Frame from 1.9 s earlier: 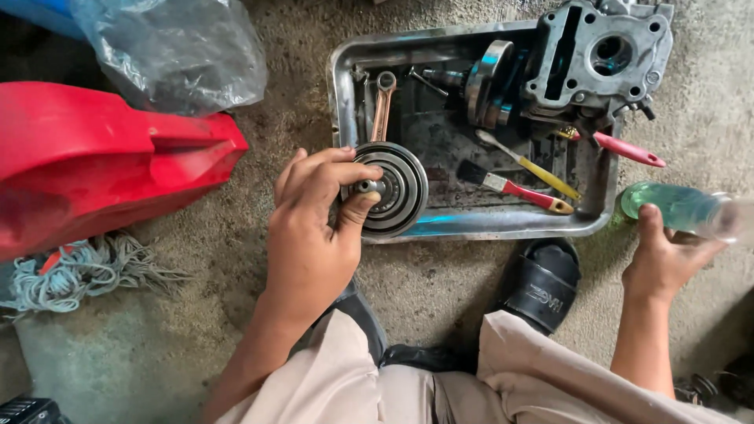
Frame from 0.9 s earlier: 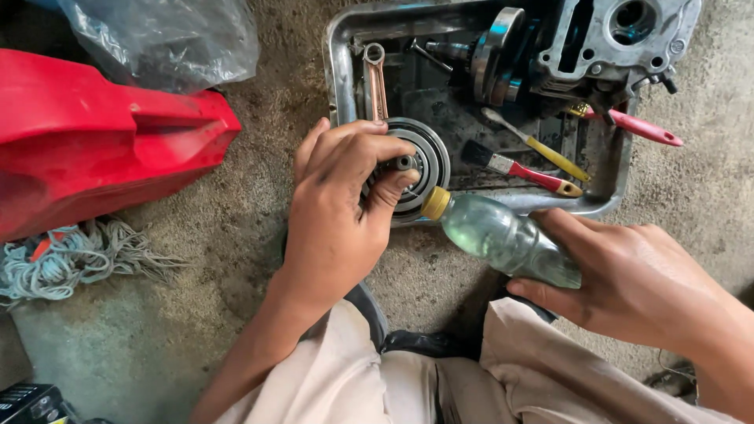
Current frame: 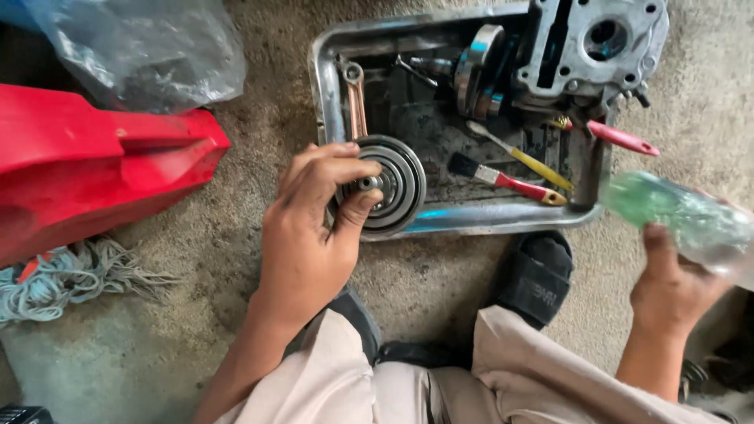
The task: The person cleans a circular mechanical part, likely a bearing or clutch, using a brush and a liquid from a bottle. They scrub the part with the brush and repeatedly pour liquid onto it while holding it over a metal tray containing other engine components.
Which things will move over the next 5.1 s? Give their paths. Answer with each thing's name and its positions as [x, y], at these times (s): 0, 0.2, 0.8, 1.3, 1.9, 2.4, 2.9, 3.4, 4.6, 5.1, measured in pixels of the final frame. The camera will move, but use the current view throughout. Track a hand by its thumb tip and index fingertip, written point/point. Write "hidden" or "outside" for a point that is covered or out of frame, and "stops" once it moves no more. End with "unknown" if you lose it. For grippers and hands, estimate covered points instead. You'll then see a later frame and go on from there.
steel crankshaft with bearing and copper connecting rod: [382, 184] [384, 184] [403, 190] [374, 171] [391, 177] [394, 177] [392, 179] [391, 179] [396, 186] [385, 177]
clear plastic bottle with yellow cap and green liquid: [689, 221] [689, 214] [730, 195] stops
left hand: [381, 195]/[371, 170] [382, 198]/[372, 172] [407, 215]/[406, 192] [365, 175]/[359, 155] [389, 185]/[384, 164] [391, 189]/[386, 166] [394, 195]/[392, 172] [383, 193]/[388, 175] [392, 204]/[390, 180] [374, 177]/[368, 160]
right hand: [653, 229]/[724, 208] [671, 206]/[727, 208] [468, 225]/[456, 142] [473, 302]/[434, 247] [474, 280]/[446, 243] [493, 253]/[472, 223] [465, 220]/[445, 146] [512, 283]/[487, 205] [477, 201]/[458, 117] [497, 347]/[441, 266]

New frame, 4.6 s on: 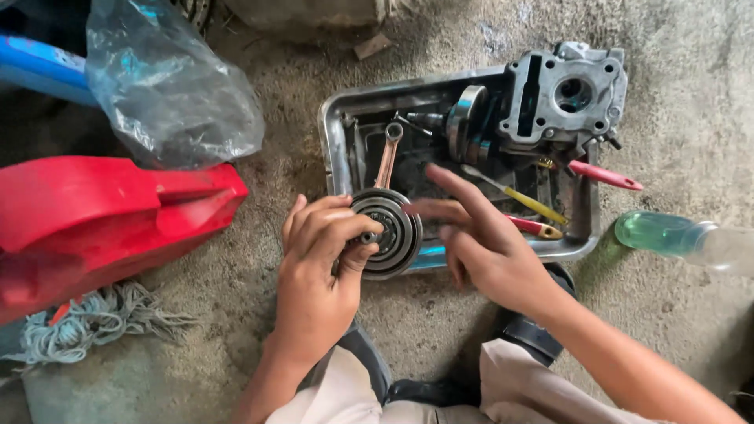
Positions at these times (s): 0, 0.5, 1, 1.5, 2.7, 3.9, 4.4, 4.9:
steel crankshaft with bearing and copper connecting rod: [382, 232] [373, 225] [369, 230] [368, 233] [368, 233] [377, 231] [375, 226] [361, 229]
clear plastic bottle with yellow cap and green liquid: [693, 239] [693, 239] [693, 239] [651, 236] [488, 270] [677, 244] stops
left hand: [379, 247]/[376, 228] [363, 225]/[358, 211] [369, 239]/[361, 223] [368, 242]/[362, 227] [374, 241]/[371, 225] [365, 246]/[376, 231] [377, 241]/[370, 210] [338, 231]/[336, 215]
right hand: [456, 241]/[435, 171] [480, 375]/[425, 301] [582, 272]/[586, 267] [637, 231]/[687, 222] [508, 306]/[501, 228] [606, 268]/[656, 275] [462, 251]/[455, 233] [458, 286]/[461, 233]

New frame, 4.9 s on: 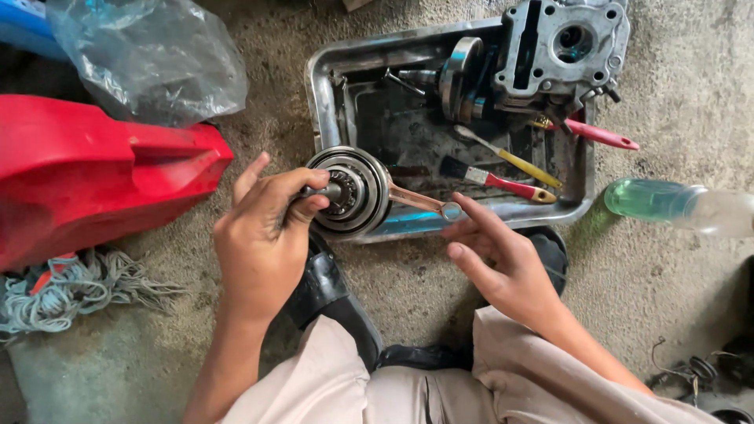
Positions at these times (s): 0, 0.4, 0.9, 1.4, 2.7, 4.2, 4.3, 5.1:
steel crankshaft with bearing and copper connecting rod: [348, 192] [363, 207] [372, 203] [366, 207] [372, 210] [374, 217] [367, 218] [375, 214]
clear plastic bottle with yellow cap and green liquid: [688, 205] [688, 205] [688, 205] [702, 208] [487, 238] [690, 260] stops
left hand: [323, 195]/[319, 177] [354, 194]/[349, 179] [356, 188]/[351, 175] [342, 191]/[332, 176] [355, 193]/[350, 179] [358, 209]/[364, 196] [351, 219]/[365, 200] [369, 202]/[364, 187]
right hand: [453, 254]/[457, 198] [469, 225]/[463, 193] [517, 286]/[495, 293] [641, 218]/[749, 208] [502, 275]/[496, 229] [503, 232]/[484, 190] [469, 179]/[444, 139] [513, 357]/[505, 386]

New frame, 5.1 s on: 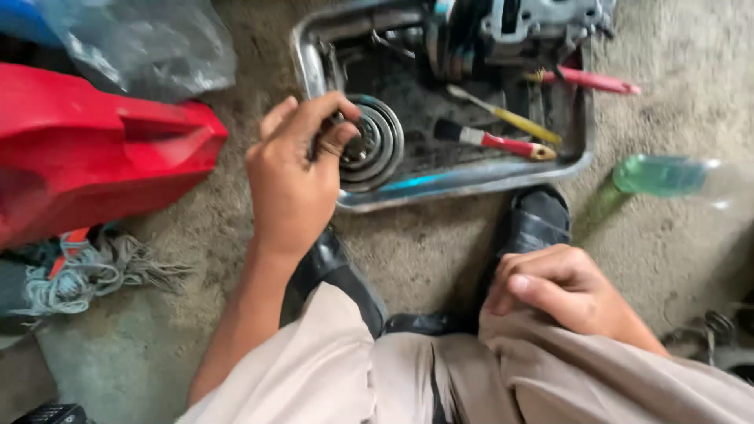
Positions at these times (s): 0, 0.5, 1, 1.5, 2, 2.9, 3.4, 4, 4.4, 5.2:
clear plastic bottle with yellow cap and green liquid: [695, 178] [695, 178] [695, 178] [695, 178] [695, 178] [695, 178] [654, 163] [493, 220] [483, 218] [685, 148]
left hand: [357, 131]/[350, 112] [348, 129]/[339, 112] [347, 130]/[337, 114] [342, 136]/[338, 118] [355, 147]/[356, 126] [320, 121]/[315, 108] [326, 126]/[321, 110] [347, 122]/[339, 106] [352, 124]/[344, 110] [356, 134]/[350, 118]
right hand: [514, 285]/[508, 319] [499, 291]/[466, 292] [469, 253]/[444, 243] [431, 168]/[415, 155] [430, 102]/[418, 90] [604, 205]/[733, 204] [596, 197]/[631, 144] [485, 257]/[507, 217] [471, 253]/[491, 210] [656, 141]/[727, 128]

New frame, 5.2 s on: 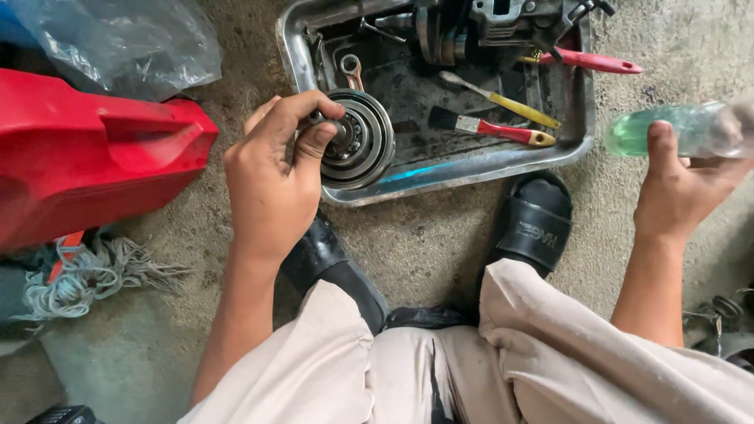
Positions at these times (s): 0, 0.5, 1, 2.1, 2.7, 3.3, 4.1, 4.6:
steel crankshaft with bearing and copper connecting rod: [351, 138] [350, 138] [336, 146] [342, 135] [348, 133] [344, 137] stops
left hand: [338, 126]/[330, 109] [332, 131]/[334, 111] [333, 143]/[335, 127] [329, 118]/[318, 101] [345, 127]/[336, 110] [339, 125]/[331, 111] [327, 123]/[316, 109] [311, 124]/[307, 110]
right hand: [658, 124]/[734, 108] [605, 182]/[640, 179] [405, 89]/[393, 76] [456, 316]/[479, 338] [437, 256]/[434, 264] [445, 183]/[445, 175] [468, 290]/[441, 283] [547, 223]/[534, 201]

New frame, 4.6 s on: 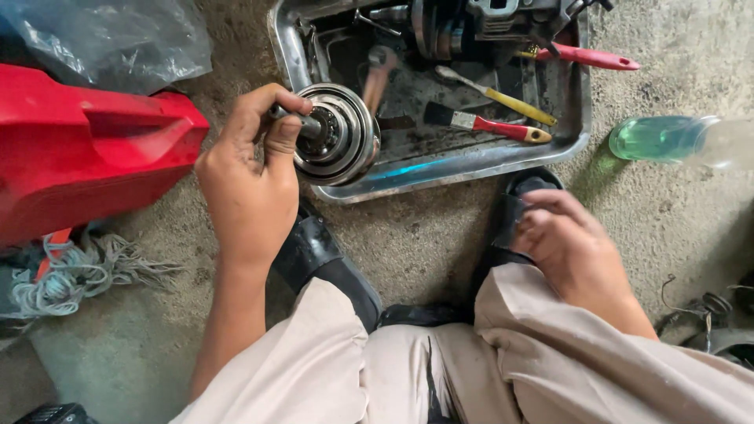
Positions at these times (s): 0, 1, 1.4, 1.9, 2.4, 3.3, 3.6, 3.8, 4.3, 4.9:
steel crankshaft with bearing and copper connecting rod: [332, 133] [343, 133] [339, 130] [343, 131] [343, 131] [344, 133] [347, 136] [344, 133] [341, 128] [344, 138]
clear plastic bottle with yellow cap and green liquid: [692, 140] [570, 189] [494, 204] [471, 205] [574, 154] [693, 137] stops
left hand: [302, 118]/[297, 104] [326, 116]/[324, 101] [316, 113]/[313, 98] [328, 116]/[323, 101] [327, 114]/[323, 99] [330, 122]/[326, 105] [327, 119]/[321, 104] [329, 122]/[322, 104] [316, 119]/[314, 98] [335, 144]/[334, 124]
right hand: [545, 220]/[532, 197] [564, 245]/[569, 160] [509, 248]/[504, 175] [481, 247]/[484, 186] [538, 204]/[569, 134] [488, 198]/[474, 137] [504, 316]/[482, 336] [491, 301]/[468, 318] [492, 300]/[468, 312] [430, 131]/[377, 73]

